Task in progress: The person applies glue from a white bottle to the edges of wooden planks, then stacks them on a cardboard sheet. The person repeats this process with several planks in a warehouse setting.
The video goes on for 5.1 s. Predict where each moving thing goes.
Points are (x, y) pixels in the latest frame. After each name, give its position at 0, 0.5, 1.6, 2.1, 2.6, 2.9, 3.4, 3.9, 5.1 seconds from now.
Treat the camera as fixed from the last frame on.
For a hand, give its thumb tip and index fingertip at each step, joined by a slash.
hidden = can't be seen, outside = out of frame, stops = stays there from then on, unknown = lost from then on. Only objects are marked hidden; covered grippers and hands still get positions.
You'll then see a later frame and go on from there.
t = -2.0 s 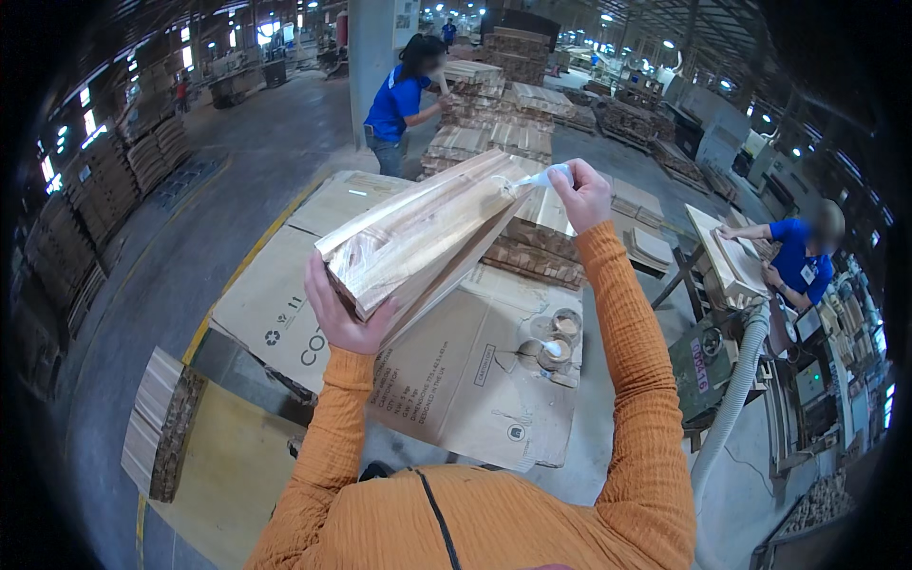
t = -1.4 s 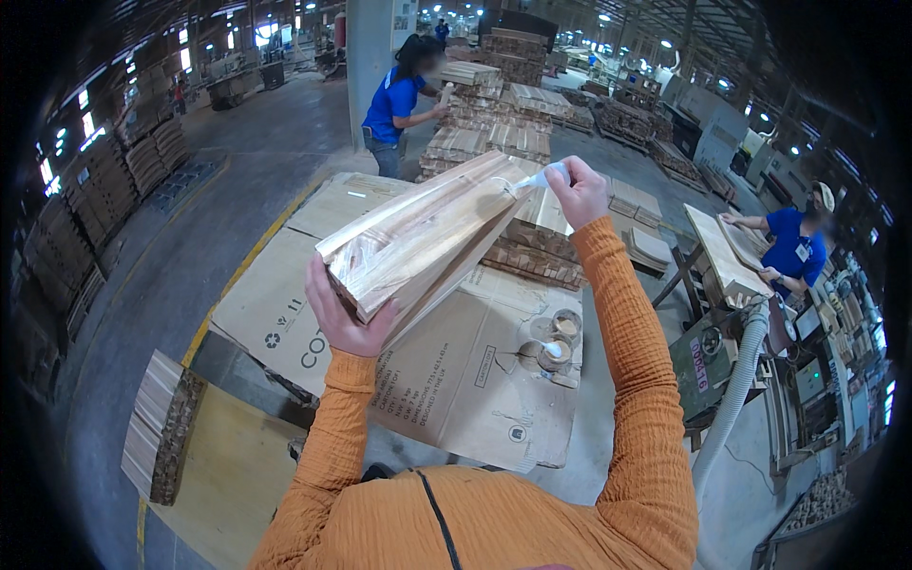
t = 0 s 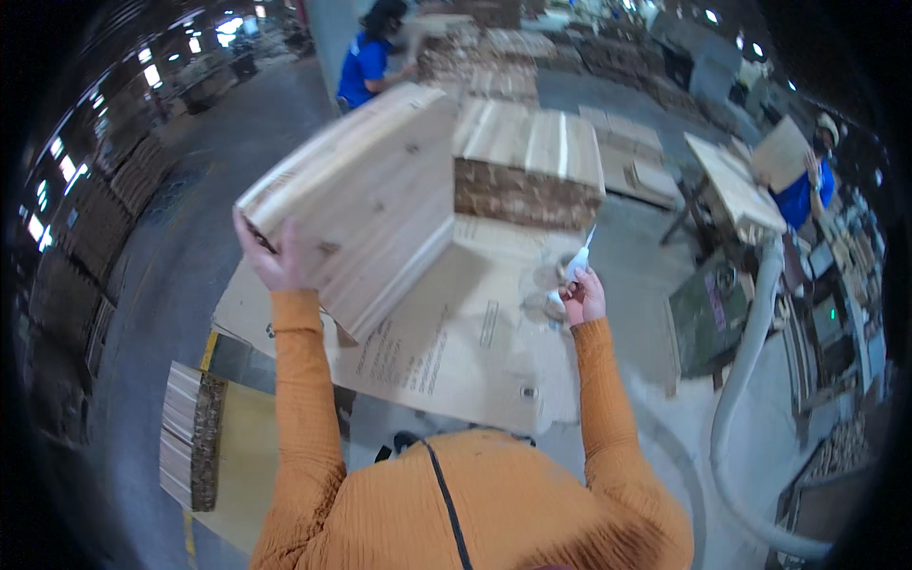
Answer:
bundle of wooden planks: (363, 199) (370, 209) (357, 209) (354, 209) (350, 208) stops
white glue bottle: (577, 264) (567, 350) (552, 344) stops
left hand: (290, 219)/(236, 209) (270, 207)/(233, 203) (280, 213)/(235, 204) unknown
right hand: (577, 270)/(576, 264) (558, 358)/(566, 355) (562, 275)/(565, 271) (560, 274)/(565, 268) (555, 269)/(564, 265) (563, 273)/(570, 269) (553, 212)/(562, 215) (413, 83)/(419, 88) (407, 94)/(411, 97)

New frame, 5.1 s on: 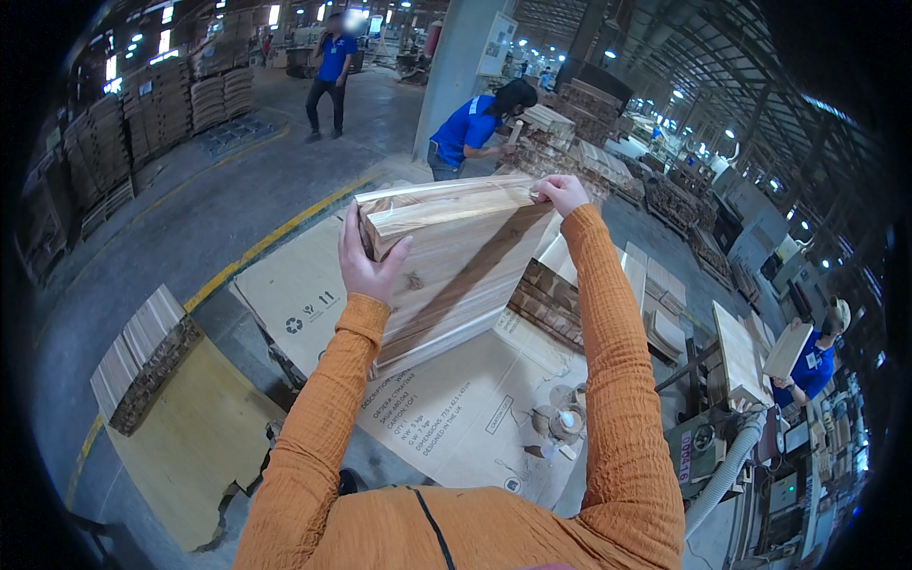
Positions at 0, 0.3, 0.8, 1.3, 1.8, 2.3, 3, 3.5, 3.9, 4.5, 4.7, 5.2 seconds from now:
bundle of wooden planks: (450, 264) (457, 261) (452, 264) (450, 265) (451, 266) (455, 258) (437, 271) stops
left hand: (408, 241)/(355, 203) (410, 240)/(358, 202) (392, 230)/(348, 197) (396, 236)/(350, 200) (415, 241)/(361, 202) (417, 238)/(358, 200) (416, 243)/(359, 203) stops
right hand: (532, 187)/(533, 191) (538, 186)/(537, 183) (604, 310)/(603, 325) (583, 401)/(586, 393) (558, 387)/(569, 369) (556, 382)/(567, 359) (418, 185)/(420, 190) (393, 197)/(392, 201) (388, 201)/(392, 205) (408, 218)/(400, 200) stops

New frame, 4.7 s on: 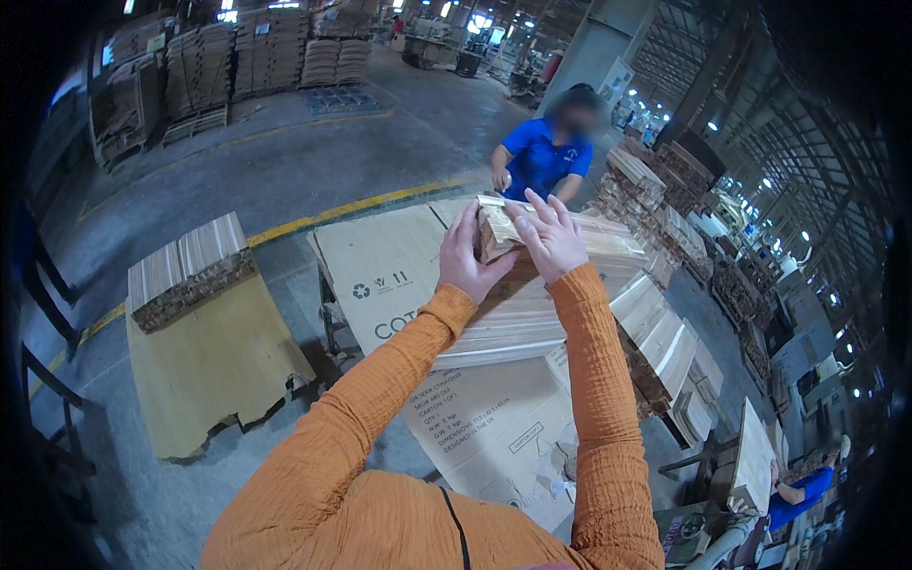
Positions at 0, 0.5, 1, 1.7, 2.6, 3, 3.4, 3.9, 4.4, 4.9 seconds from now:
white glue bottle: (556, 484) (556, 484) (556, 484) (556, 484) (556, 484) (564, 486) (622, 272) (553, 199) (546, 201) (545, 202)
left hand: (514, 255)/(475, 203) (517, 257)/(475, 203) (516, 258)/(473, 204) (519, 258)/(478, 205) (504, 239)/(473, 198) (510, 249)/(476, 200) stops
right hand: (516, 225)/(510, 207) (517, 223)/(510, 206) (518, 225)/(512, 205) (537, 217)/(533, 197) (572, 498)/(569, 504) (563, 477)/(571, 475) (629, 277)/(622, 266) (562, 177)/(558, 191) (557, 179)/(553, 196) (555, 181)/(554, 194)

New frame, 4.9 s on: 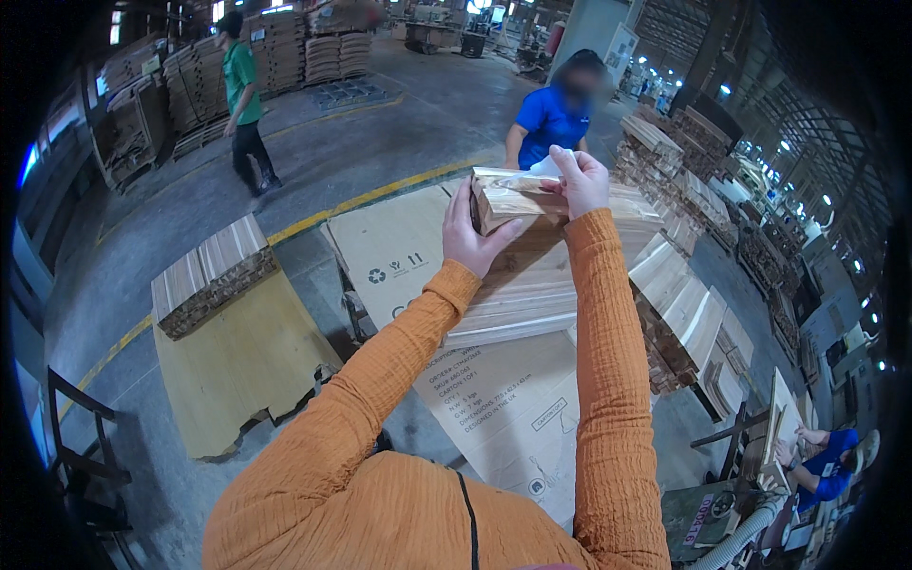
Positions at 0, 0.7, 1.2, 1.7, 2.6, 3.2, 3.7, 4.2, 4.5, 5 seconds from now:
bundle of wooden planks: (537, 256) (537, 255) (537, 254) (536, 253) (553, 257) (544, 266) (549, 259) (535, 243) (527, 243) (524, 241)
white glue bottle: (547, 168) (550, 167) (547, 169) (547, 170) (626, 185) (611, 465) (633, 367) (546, 170) (531, 172) (522, 177)
right hand: (555, 146)/(556, 159) (558, 145)/(553, 161) (555, 146)/(553, 162) (555, 147)/(551, 163) (644, 183)/(628, 182) (608, 460)/(608, 458) (625, 369)/(626, 366) (535, 172)/(545, 172) (521, 171)/(529, 178) (515, 179)/(524, 181)

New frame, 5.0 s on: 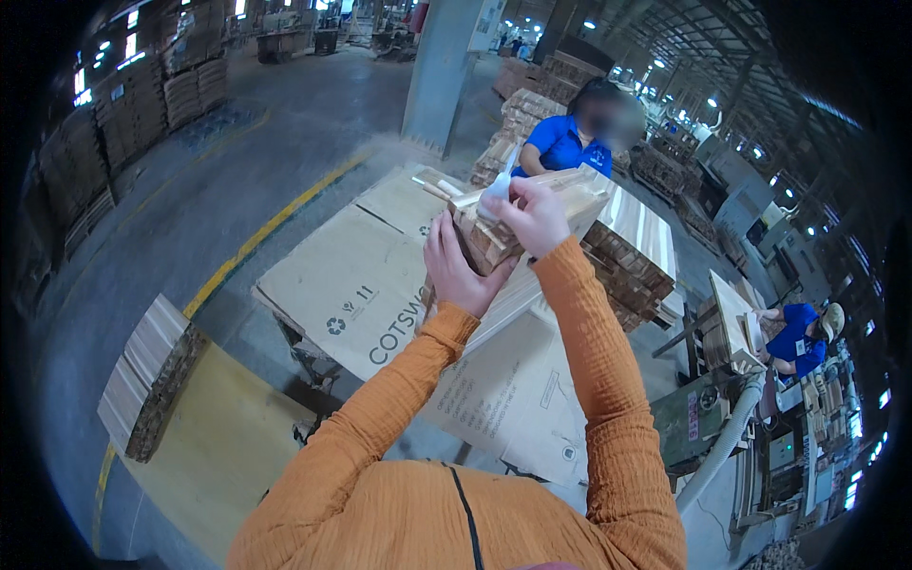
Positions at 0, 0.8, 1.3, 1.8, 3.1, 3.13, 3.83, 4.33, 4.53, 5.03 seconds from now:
bundle of wooden planks: (510, 259) (512, 255) (518, 258) (521, 260) stops
white glue bottle: (494, 195) (489, 187) (499, 200) (505, 196) (537, 184) (536, 185) (536, 183) (524, 187) stops
left hand: (512, 261)/(445, 212) (513, 262)/(446, 213) (507, 261)/(443, 214) (507, 258)/(443, 213) (505, 274)/(433, 229) (506, 274)/(434, 229) (502, 261)/(428, 216) stops
right hand: (490, 201)/(494, 198) (485, 191)/(496, 191) (494, 204)/(495, 199) (499, 201)/(495, 198) (529, 182)/(527, 182) (531, 183)/(527, 183) (542, 170)/(537, 178) (529, 174)/(525, 181) stops

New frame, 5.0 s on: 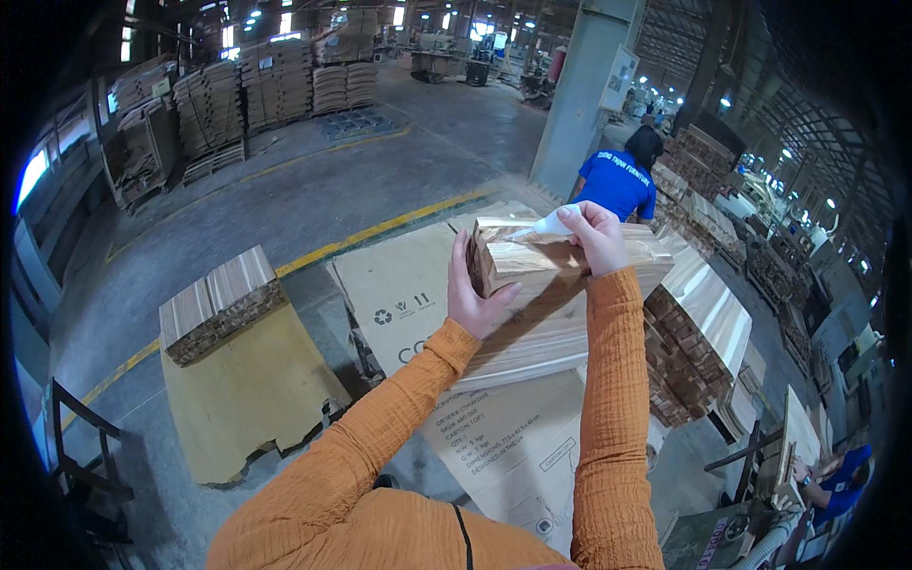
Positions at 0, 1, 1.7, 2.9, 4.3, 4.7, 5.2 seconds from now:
white glue bottle: (557, 222) (569, 210) (701, 288) (655, 270) (659, 277) stops
left hand: (520, 287)/(464, 231) (515, 284)/(469, 230) (505, 278)/(461, 225) (457, 267)/(430, 209) (464, 269)/(431, 210) stops
right hand: (562, 209)/(559, 217) (576, 198)/(573, 208) (701, 290)/(696, 284) (655, 272)/(647, 253) (655, 281)/(657, 254) stops

